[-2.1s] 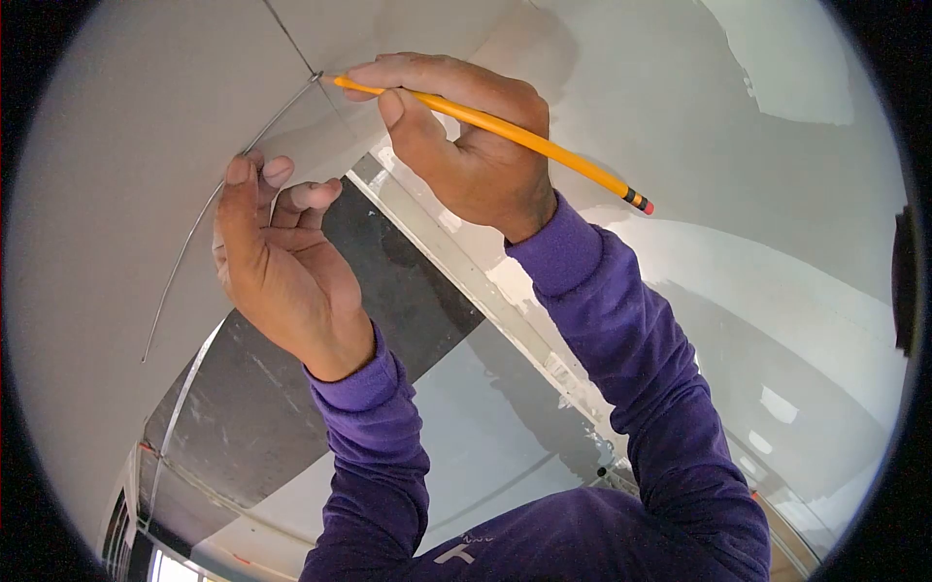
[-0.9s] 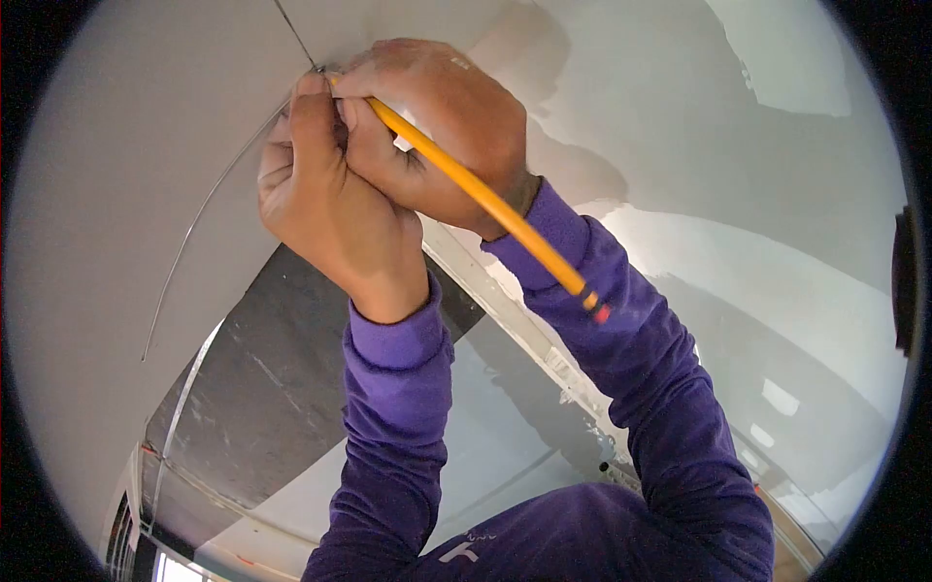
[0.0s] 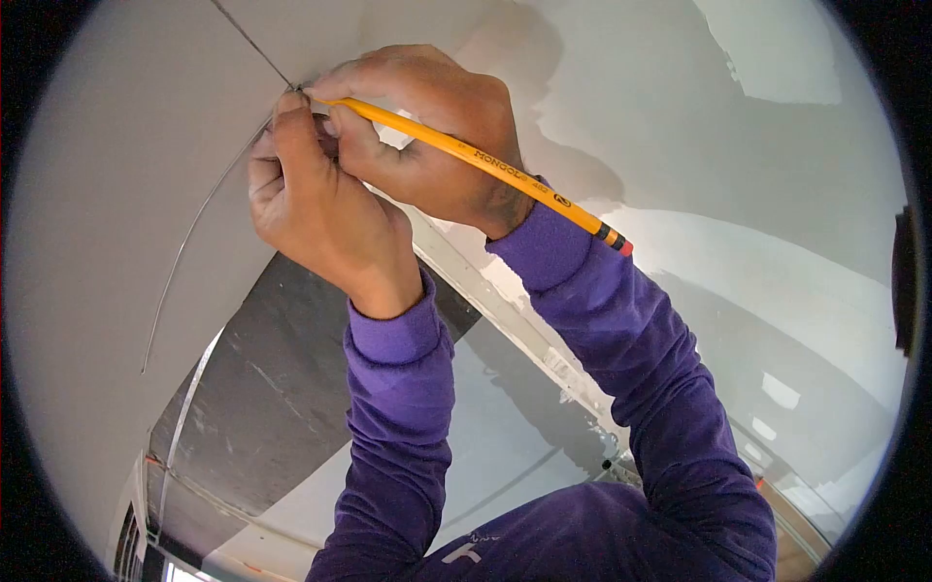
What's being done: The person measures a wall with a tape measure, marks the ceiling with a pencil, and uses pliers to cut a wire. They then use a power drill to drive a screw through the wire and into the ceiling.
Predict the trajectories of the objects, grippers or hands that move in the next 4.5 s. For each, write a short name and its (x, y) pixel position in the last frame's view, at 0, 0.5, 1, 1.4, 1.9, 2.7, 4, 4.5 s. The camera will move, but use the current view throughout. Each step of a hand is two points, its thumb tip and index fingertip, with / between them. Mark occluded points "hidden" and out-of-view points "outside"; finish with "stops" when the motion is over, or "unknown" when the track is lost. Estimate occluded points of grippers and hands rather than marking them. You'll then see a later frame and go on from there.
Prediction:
yellow pencil: (478, 154) (482, 147) (485, 140) (507, 163) outside (130, 452) outside (508, 568)
thin metal wire: (213, 195) (210, 199) (212, 204) (170, 227) (124, 436) (152, 345) hidden hidden
left hand: (285, 105)/(310, 117) (287, 110)/(308, 117) (280, 137)/(296, 127) (159, 332)/(164, 294) (148, 459)/(116, 431) (163, 359)/(153, 324) (608, 581)/(618, 572) (541, 568)/(552, 575)
right hand: (335, 119)/(338, 99) (336, 119)/(338, 100) (339, 120)/(339, 102) (332, 123)/(342, 139) outside/(131, 468) (159, 394)/(146, 388) outside (493, 557)/(494, 556)

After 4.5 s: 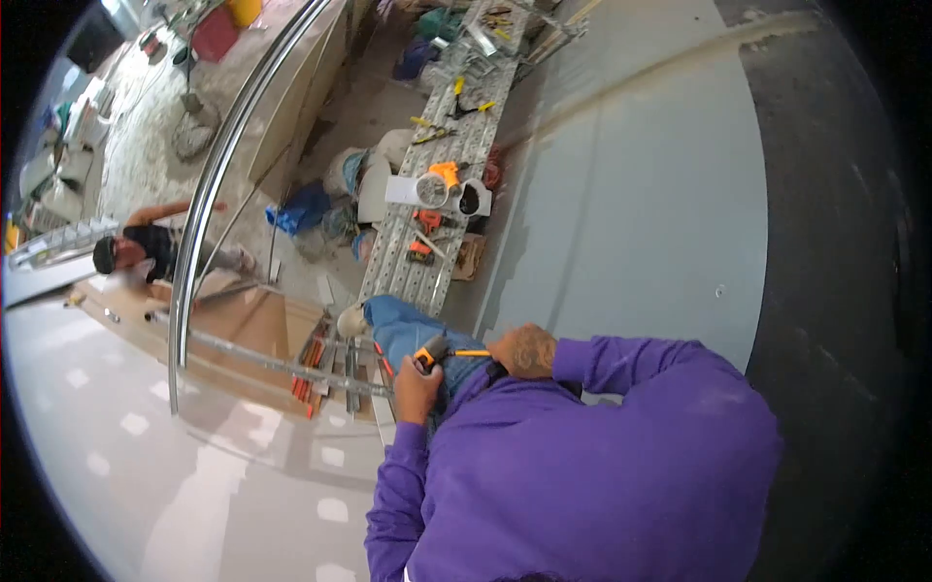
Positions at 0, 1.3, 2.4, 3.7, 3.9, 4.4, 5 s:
left hand: (437, 365)/(418, 367) (355, 254)/(352, 263) (452, 101)/(453, 102) (576, 76)/(580, 84) (585, 78)/(584, 85) (582, 64)/(585, 70) (578, 46)/(583, 54)
right hand: (500, 361)/(501, 352) (732, 239)/(736, 235) (680, 27)/(683, 29) (504, 20)/(506, 24) (494, 18)/(491, 19) (490, 21)/(486, 21) (494, 30)/(489, 29)

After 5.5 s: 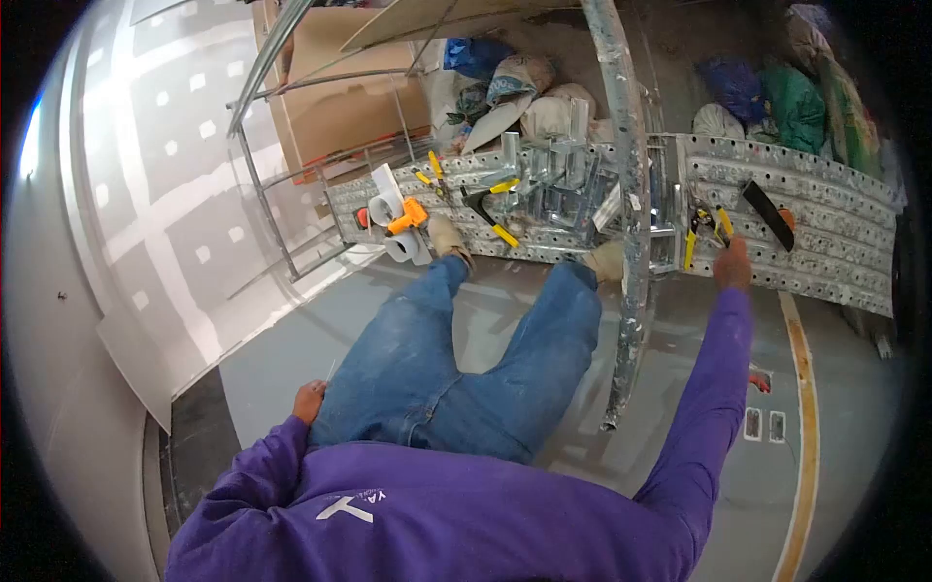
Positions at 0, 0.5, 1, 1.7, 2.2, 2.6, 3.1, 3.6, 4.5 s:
thin metal wire: hidden (250, 293) (240, 305) (223, 325) (201, 323) (202, 325) (207, 342) (190, 353) (176, 354)
yellow and black pliers: (725, 227) (749, 277) (694, 278) (306, 295) (281, 281) (269, 288) (250, 281) (252, 306) (244, 314)
left hand: (322, 385)/(323, 386) (242, 275)/(259, 271) (235, 288)/(243, 283) (219, 313)/(218, 315) (194, 319)/(202, 318) (198, 326)/(202, 322) (206, 343)/(205, 334) (192, 356)/(190, 351) (179, 355)/(174, 352)
right hand: (723, 241)/(728, 232) (720, 305)/(731, 307) (558, 339)/(572, 330) (212, 345)/(205, 339) (206, 346)/(204, 333) (187, 355)/(199, 341) (184, 358)/(192, 344) (179, 377)/(187, 367) (170, 380)/(175, 374)

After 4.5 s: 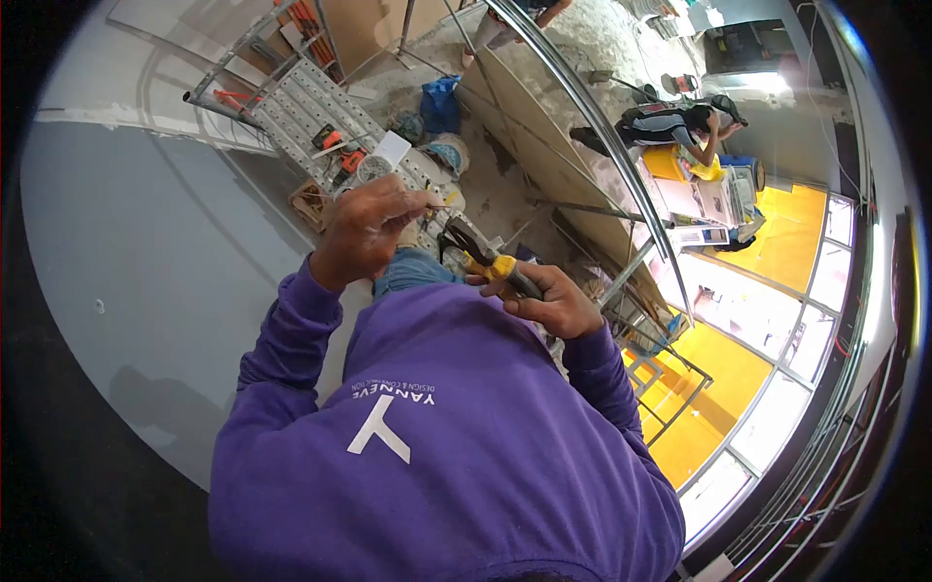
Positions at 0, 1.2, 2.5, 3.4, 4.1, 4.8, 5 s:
thin metal wire: (427, 210) (467, 245) (478, 262) (482, 238) (511, 262) (529, 289) (531, 294)
yellow and black pliers: (495, 265) (520, 294) (524, 309) (521, 286) (542, 286) (549, 307) (549, 312)
left hand: (417, 210)/(433, 201) (461, 246)/(489, 238) (466, 267)/(487, 265) (474, 239)/(494, 233) (503, 265)/(516, 257) (512, 299)/(530, 284) (514, 302)/(533, 289)
right hand: (506, 307)/(492, 292) (526, 333)/(509, 310) (525, 343)/(510, 317) (539, 323)/(521, 294) (546, 321)/(542, 289) (538, 324)/(546, 303) (534, 327)/(549, 307)

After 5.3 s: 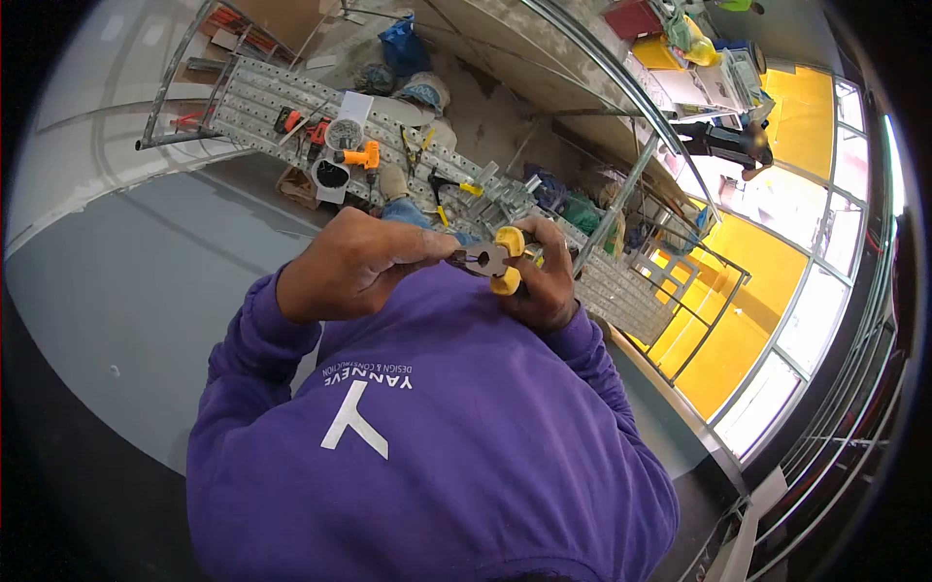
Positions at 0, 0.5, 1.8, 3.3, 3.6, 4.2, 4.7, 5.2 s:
thin metal wire: (451, 253) (479, 263) hidden (406, 277) (307, 284) (256, 330) (266, 322) (267, 317)
yellow and black pliers: (502, 260) (513, 277) (572, 297) hidden hidden hidden hidden hidden
left hand: (428, 268)/(450, 248) (459, 279)/(485, 258) (506, 270)/(497, 269) (417, 272)/(412, 273) (309, 267)/(309, 265) (246, 308)/(247, 303) (261, 302)/(263, 296) (260, 300)/(262, 296)
right hand: (490, 279)/(501, 256) (499, 293)/(514, 269) (574, 294)/(567, 299) (599, 293)/(597, 294) (586, 249)/(585, 249) (416, 128)/(422, 122) (466, 139)/(473, 134) (469, 152)/(476, 149)

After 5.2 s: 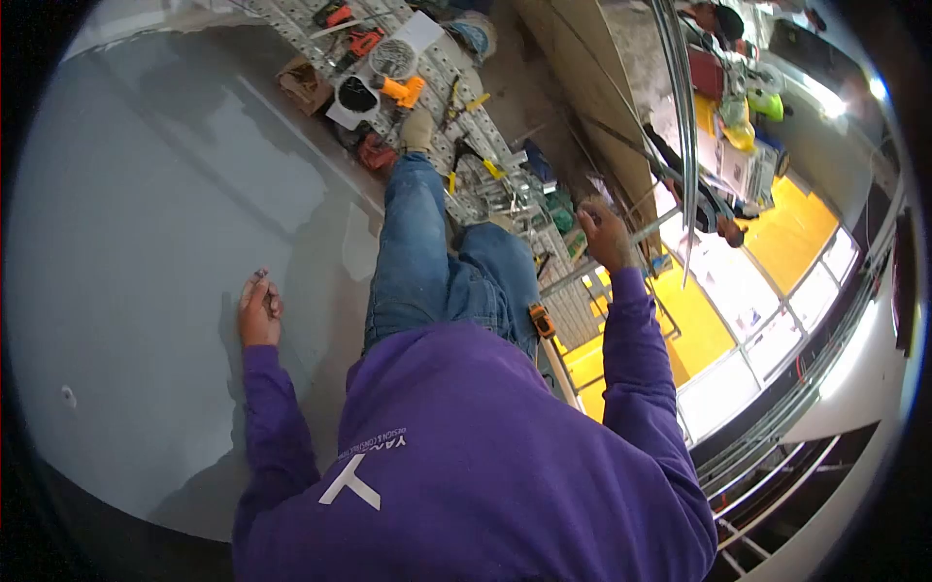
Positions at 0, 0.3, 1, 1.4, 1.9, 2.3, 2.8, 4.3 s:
thin metal wire: (269, 303) (265, 297) hidden hidden hidden hidden hidden (170, 344)
yellow-orange power drill: (406, 92) (406, 92) (406, 92) (406, 92) (394, 91) (415, 105) (446, 92) (586, 173)
small black screw: hidden hidden hidden hidden hidden hidden (327, 129) (63, 203)
left hand: (263, 279)/(264, 270) (256, 273)/(258, 264) (336, 190)/(334, 194) (351, 104)/(352, 109) (355, 88)/(350, 88) (350, 92)/(346, 93) (339, 129)/(333, 135) unknown
right hand: (582, 213)/(584, 208) (566, 210)/(569, 201) (448, 121)/(453, 120) (406, 90)/(402, 96) (391, 81)/(385, 83) (411, 97)/(407, 103) (435, 94)/(432, 100) (592, 226)/(553, 159)

